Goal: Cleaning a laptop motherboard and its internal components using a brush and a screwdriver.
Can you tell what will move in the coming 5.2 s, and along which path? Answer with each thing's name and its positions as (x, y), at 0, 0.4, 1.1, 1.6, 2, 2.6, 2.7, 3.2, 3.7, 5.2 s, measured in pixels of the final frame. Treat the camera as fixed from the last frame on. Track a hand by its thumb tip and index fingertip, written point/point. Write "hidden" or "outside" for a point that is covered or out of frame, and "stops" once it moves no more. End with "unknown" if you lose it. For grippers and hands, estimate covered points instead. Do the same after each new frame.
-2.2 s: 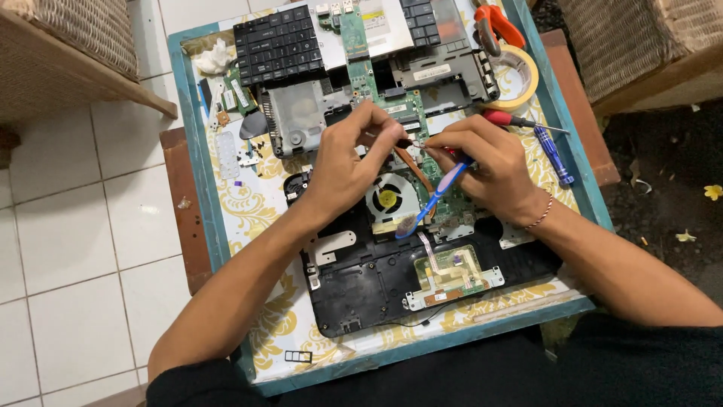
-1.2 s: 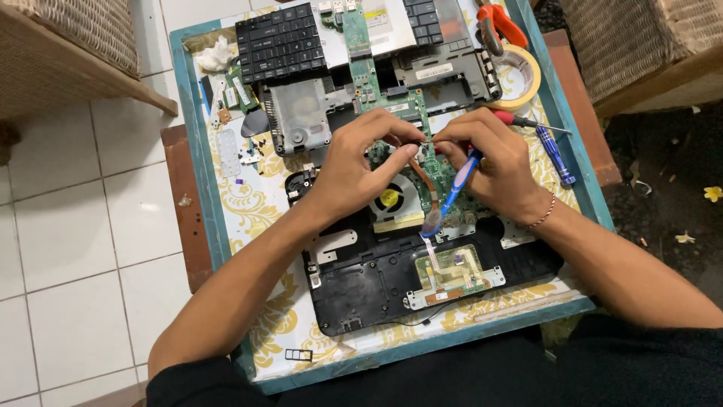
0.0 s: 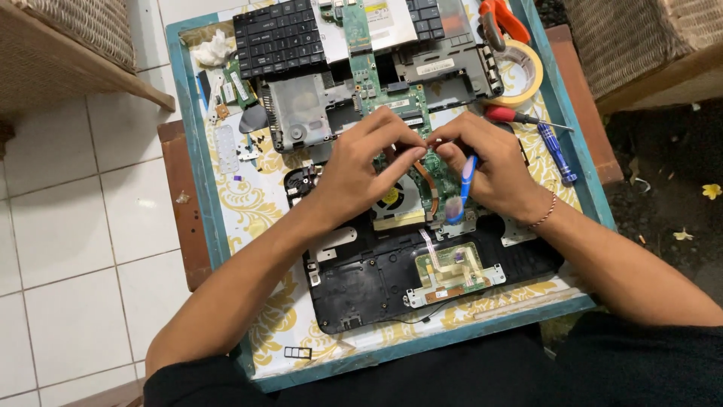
blue toothbrush: (463, 189) (464, 192) (451, 205) (449, 216) (446, 203) (471, 184) (473, 180) (464, 189) (461, 191) (471, 192)
left hand: (419, 146)/(424, 143) (423, 150)/(426, 144) (413, 159)/(417, 162) (413, 160)/(418, 167) (416, 155)/(418, 158) (416, 149)/(418, 147) (417, 150)/(418, 148) (417, 149)/(421, 152) (414, 150)/(419, 157) (422, 146)/(424, 146)

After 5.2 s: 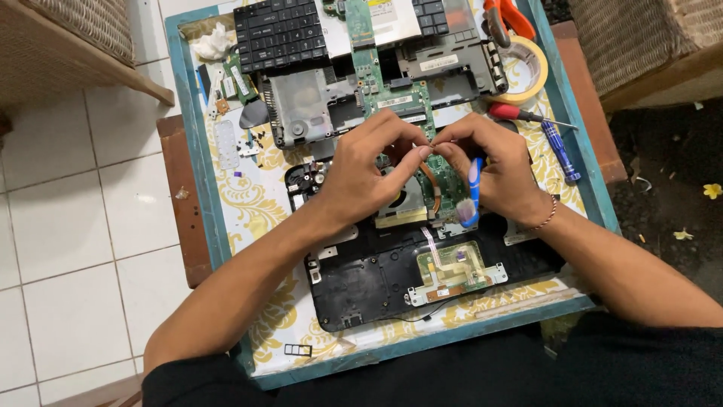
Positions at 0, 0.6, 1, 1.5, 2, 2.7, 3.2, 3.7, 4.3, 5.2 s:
blue toothbrush: (474, 191) (459, 204) (448, 216) (467, 205) (453, 202) (476, 190) (474, 187) (461, 199) (458, 201) (451, 195)
left hand: (425, 144)/(428, 144) (423, 145)/(424, 151) (423, 150)/(428, 162) (416, 147)/(421, 150) (420, 154)/(424, 142) (425, 147)/(429, 141) (426, 146)/(432, 136) (424, 144)/(425, 143) (422, 143)/(425, 144) (426, 144)/(427, 135)

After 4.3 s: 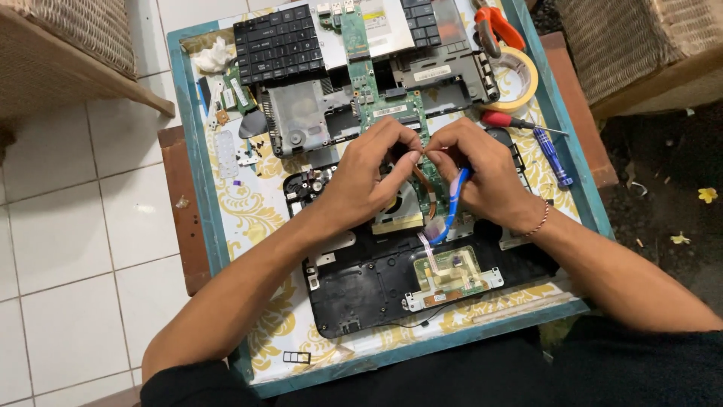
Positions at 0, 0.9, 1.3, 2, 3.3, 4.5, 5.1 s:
blue toothbrush: (453, 207) (447, 202) (475, 162) (469, 157) (465, 167) (444, 186) (447, 177)
left hand: (417, 150)/(419, 152) (421, 152)/(421, 143) (402, 138)/(403, 139) (407, 134)/(408, 141) (390, 125)/(396, 111) (417, 159)/(428, 140) (399, 129)/(405, 119)
right hand: (429, 151)/(429, 150) (424, 150)/(425, 142) (452, 115)/(449, 111) (438, 128)/(439, 122) (441, 124)/(436, 123) (431, 138)/(438, 139) (432, 132)/(428, 130)

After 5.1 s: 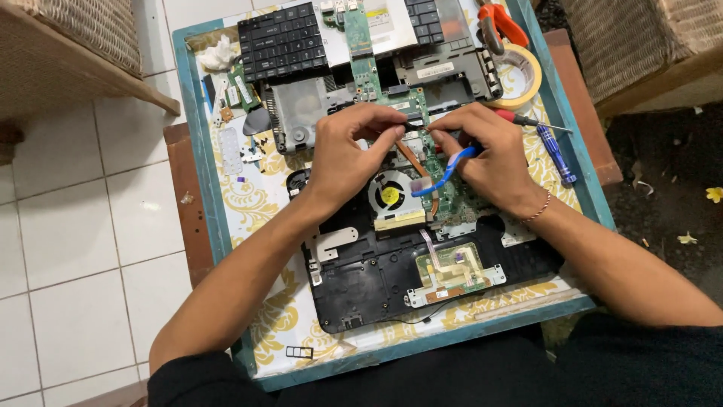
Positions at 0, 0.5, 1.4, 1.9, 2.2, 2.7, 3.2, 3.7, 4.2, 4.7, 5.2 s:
blue toothbrush: (447, 173) (472, 143) (436, 168) (442, 162) (453, 145) (457, 140) (461, 135) (458, 136) (456, 137) (456, 138) (445, 142)
left hand: (399, 126)/(405, 115) (394, 130)/(401, 121) (399, 127)/(407, 117) (406, 134)/(407, 132) (405, 135)/(405, 137) (414, 136)/(414, 136) (421, 137)/(423, 135) (429, 136)/(428, 136) (419, 138)/(424, 137) (421, 138)/(425, 138) (427, 139)/(428, 140)
right hand: (432, 129)/(428, 126) (449, 107)/(440, 115) (425, 134)/(423, 132) (431, 126)/(425, 127) (444, 112)/(437, 116) (454, 110)/(447, 114) (456, 108)/(452, 111) (453, 108)/(450, 110) (452, 110)/(448, 111) (453, 109)/(451, 112) (450, 118)/(445, 120)

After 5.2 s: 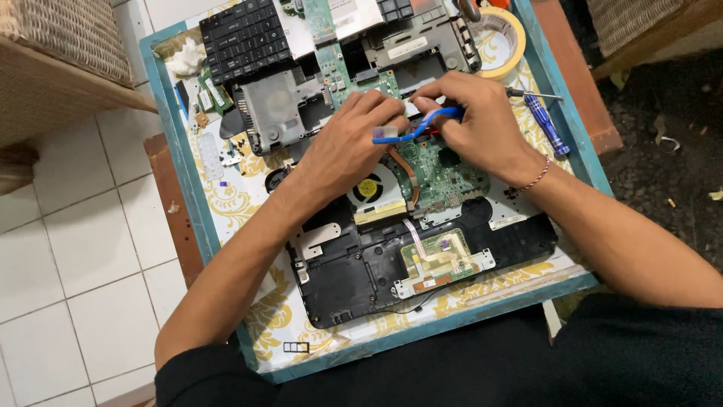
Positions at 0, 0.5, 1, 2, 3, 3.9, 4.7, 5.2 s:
blue toothbrush: (419, 128) (406, 119) (403, 117) (400, 117) (406, 106) (405, 115) (411, 105) (403, 125)
left hand: (400, 127)/(400, 127) (397, 126)/(387, 129) (392, 129)/(389, 126) (398, 132)/(393, 122) (390, 123)/(389, 118) (367, 119)/(371, 116) (374, 121)/(373, 127) (385, 130)/(383, 123)
right hand: (421, 102)/(417, 105) (411, 134)/(402, 123) (412, 137)/(403, 128) (402, 133)/(402, 135) (403, 117)/(407, 130) (413, 115)/(398, 110) (413, 107)/(399, 106) (406, 127)/(400, 118)

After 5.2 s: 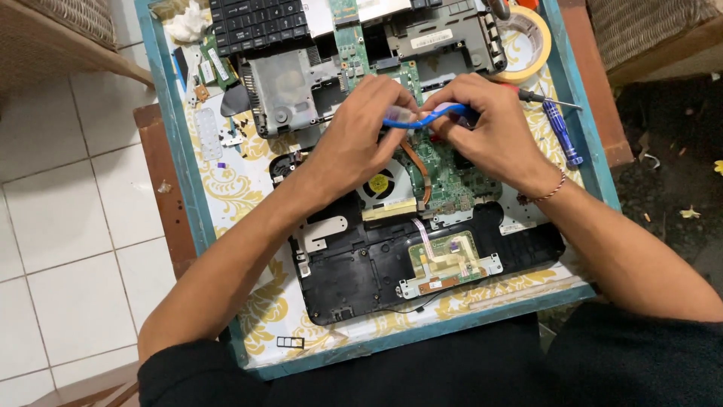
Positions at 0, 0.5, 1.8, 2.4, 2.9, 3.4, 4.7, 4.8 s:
blue toothbrush: (427, 120) (429, 117) (448, 113) (446, 112) (446, 110) (436, 120) (430, 126) (432, 125)
left hand: (409, 124)/(409, 115) (414, 113)/(419, 105) (404, 104)/(410, 92) (414, 118)/(413, 112) (417, 119)/(423, 113) (418, 123)/(413, 115) (416, 129)/(418, 123) (412, 123)/(417, 124)
right hand: (429, 122)/(425, 112) (424, 110)/(425, 109) (427, 120)/(441, 142) (437, 117)/(445, 139) (437, 115)/(432, 138) (442, 123)/(436, 139) (447, 125)/(440, 132) (448, 124)/(440, 131)

